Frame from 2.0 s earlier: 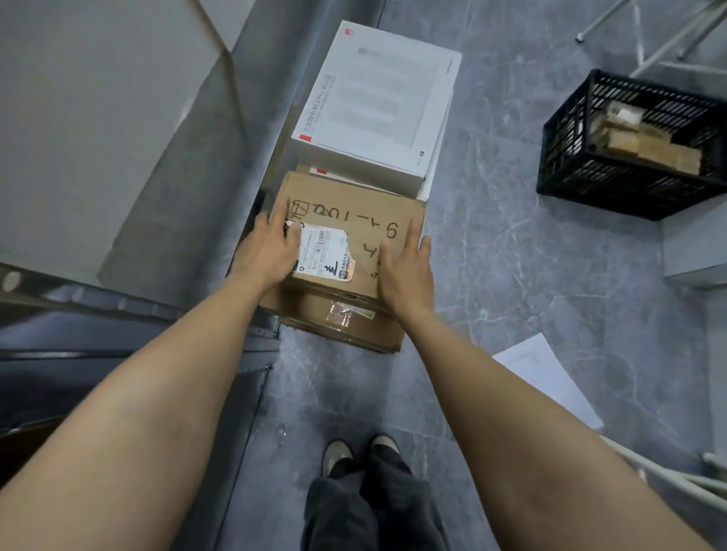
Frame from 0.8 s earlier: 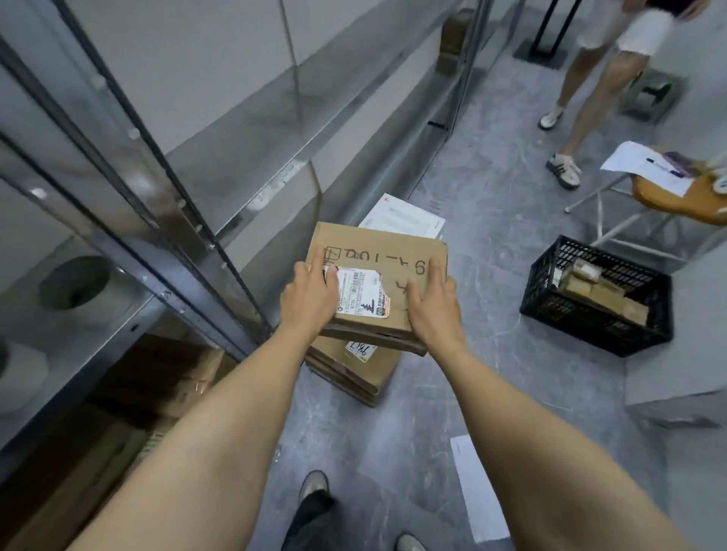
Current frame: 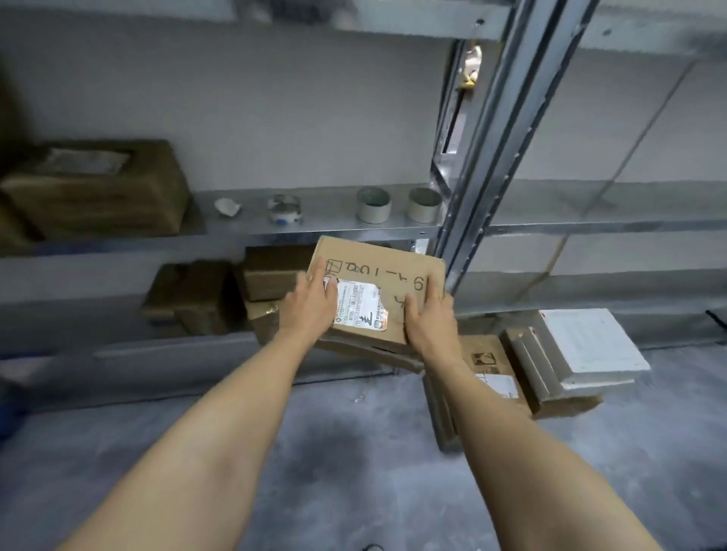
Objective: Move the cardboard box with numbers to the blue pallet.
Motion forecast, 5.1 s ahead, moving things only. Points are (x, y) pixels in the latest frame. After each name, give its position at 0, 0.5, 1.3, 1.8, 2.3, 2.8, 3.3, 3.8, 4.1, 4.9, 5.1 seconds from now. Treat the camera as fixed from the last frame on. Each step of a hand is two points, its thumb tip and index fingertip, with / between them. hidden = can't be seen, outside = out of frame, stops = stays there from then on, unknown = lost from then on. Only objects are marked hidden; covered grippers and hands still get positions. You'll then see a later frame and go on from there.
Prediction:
cardboard box with handwritten numbers: (373, 295) (103, 343) outside outside outside outside outside outside outside outside outside
left hand: (331, 277)/(321, 252) (9, 354)/outside outside outside outside outside outside outside outside outside outside
right hand: (409, 291)/(429, 269) (135, 322)/(150, 284) outside outside outside outside outside outside outside outside outside

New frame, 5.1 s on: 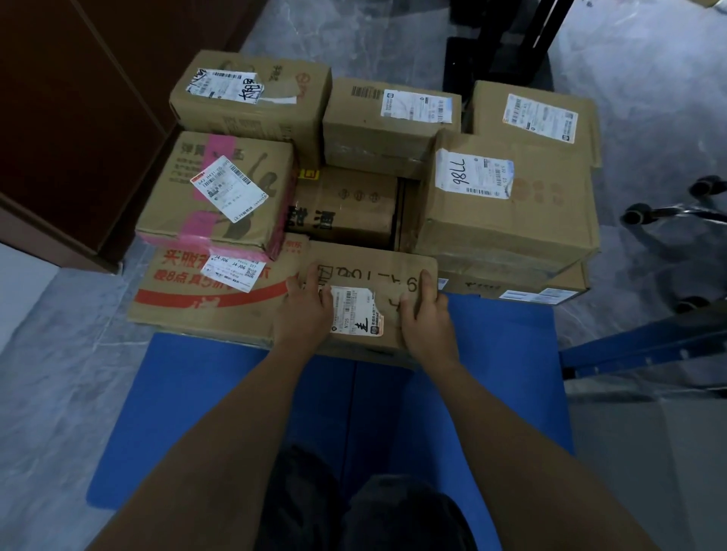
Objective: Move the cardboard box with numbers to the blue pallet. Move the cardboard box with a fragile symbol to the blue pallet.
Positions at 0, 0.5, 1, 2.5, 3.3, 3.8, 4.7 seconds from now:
cardboard box with handwritten numbers: (367, 299) (358, 297) (357, 297) (318, 331) (318, 331) hidden hidden

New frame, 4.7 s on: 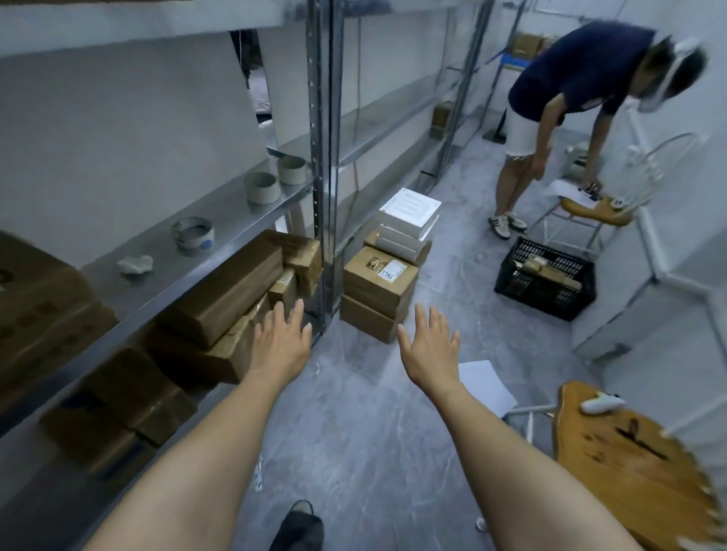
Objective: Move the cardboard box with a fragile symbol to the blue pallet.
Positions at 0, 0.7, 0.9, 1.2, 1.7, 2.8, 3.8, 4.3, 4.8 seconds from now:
cardboard box with fragile symbol: (379, 279) (379, 279) (379, 279) (379, 279) (379, 279) (379, 279) (380, 273) (395, 251) (409, 265)
left hand: (308, 321)/(296, 295) (379, 227)/(370, 213) (397, 211)/(385, 200) (399, 202)/(385, 193) (386, 177)/(373, 171) (392, 261)/(378, 264) (386, 277)/(373, 276) (407, 253)/(392, 255) (439, 265)/(426, 273)
right hand: (402, 325)/(419, 303) (454, 233)/(466, 224) (466, 207)/(474, 198) (456, 191)/(459, 185) (429, 165)/(430, 158) (407, 244)/(399, 240) (395, 262)/(388, 254) (411, 234)/(398, 227) (422, 238)/(402, 233)

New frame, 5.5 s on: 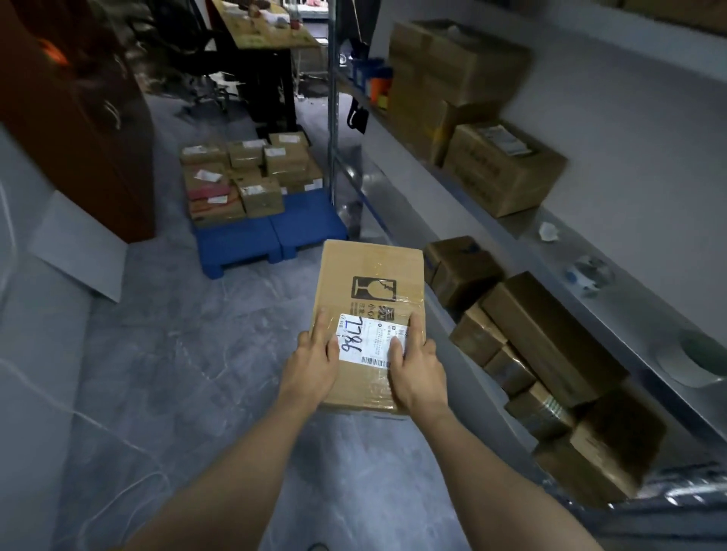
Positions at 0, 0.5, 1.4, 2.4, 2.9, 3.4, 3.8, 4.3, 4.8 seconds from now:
cardboard box with fragile symbol: (368, 325) (360, 230) (319, 146) (307, 115) (303, 124) (305, 165) (302, 183) stops
left hand: (332, 334)/(321, 305) (333, 237)/(318, 217) (300, 150)/(289, 141) (293, 116)/(283, 111) (293, 125)/(284, 122) (297, 168)/(289, 165) (295, 187)/(287, 184) stops
right hand: (396, 337)/(415, 310) (384, 233)/(395, 214) (335, 144)/(344, 133) (318, 113)/(324, 106) (313, 121)/(318, 120) (316, 166)/(318, 159) (312, 184)/(314, 177) stops

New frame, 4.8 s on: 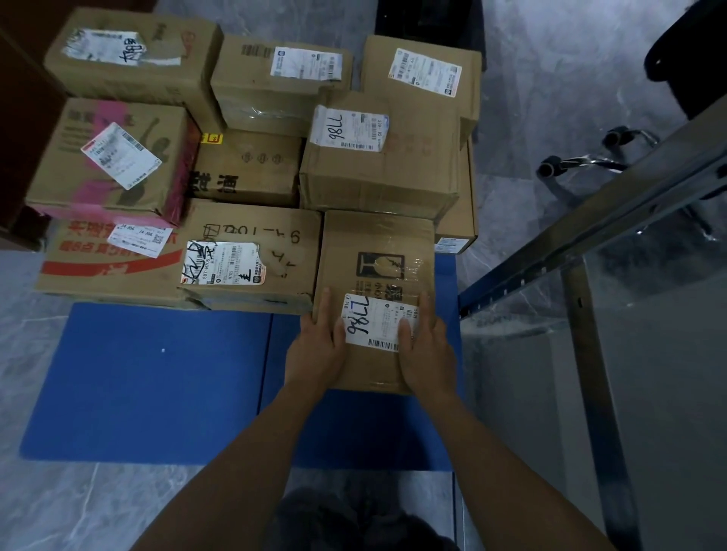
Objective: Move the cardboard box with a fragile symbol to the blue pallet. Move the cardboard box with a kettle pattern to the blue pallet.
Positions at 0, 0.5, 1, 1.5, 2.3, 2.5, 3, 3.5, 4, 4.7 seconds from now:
left hand: (340, 317)/(325, 284) (320, 315)/(297, 281) (69, 162)/(97, 75) unknown
right hand: (404, 319)/(424, 288) (437, 316)/(450, 277) unknown

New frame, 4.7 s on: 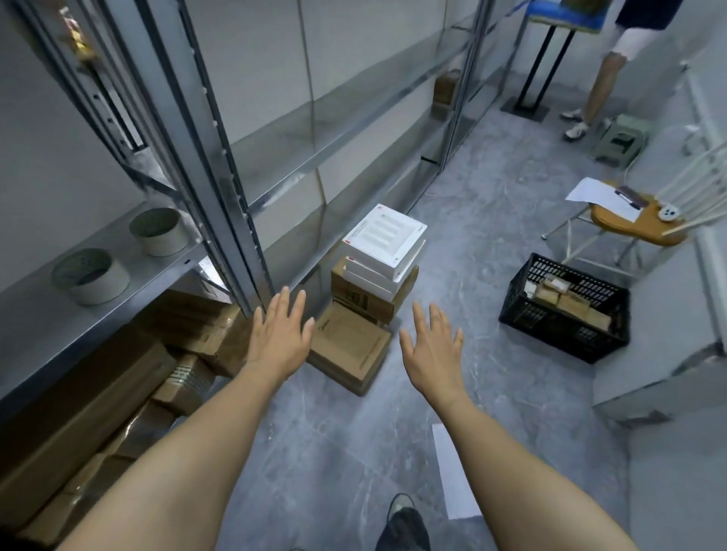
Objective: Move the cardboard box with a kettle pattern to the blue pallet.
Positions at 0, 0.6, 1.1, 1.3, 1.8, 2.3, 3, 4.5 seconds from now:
cardboard box with kettle drawing: (346, 345) (346, 345) (346, 345) (346, 345) (348, 343) (348, 345) (366, 330) (198, 473)
left hand: (311, 314)/(299, 286) (328, 270)/(324, 253) (328, 292)/(326, 279) (330, 307)/(327, 296) (330, 320)/(329, 312) (333, 319)/(331, 308) (341, 293)/(337, 280) outside
right hand: (405, 326)/(418, 299) (398, 281)/(411, 269) (382, 315)/(395, 310) (377, 333)/(390, 330) (369, 344)/(381, 339) (369, 343)/(382, 338) (397, 322)/(416, 315) (223, 404)/(222, 360)

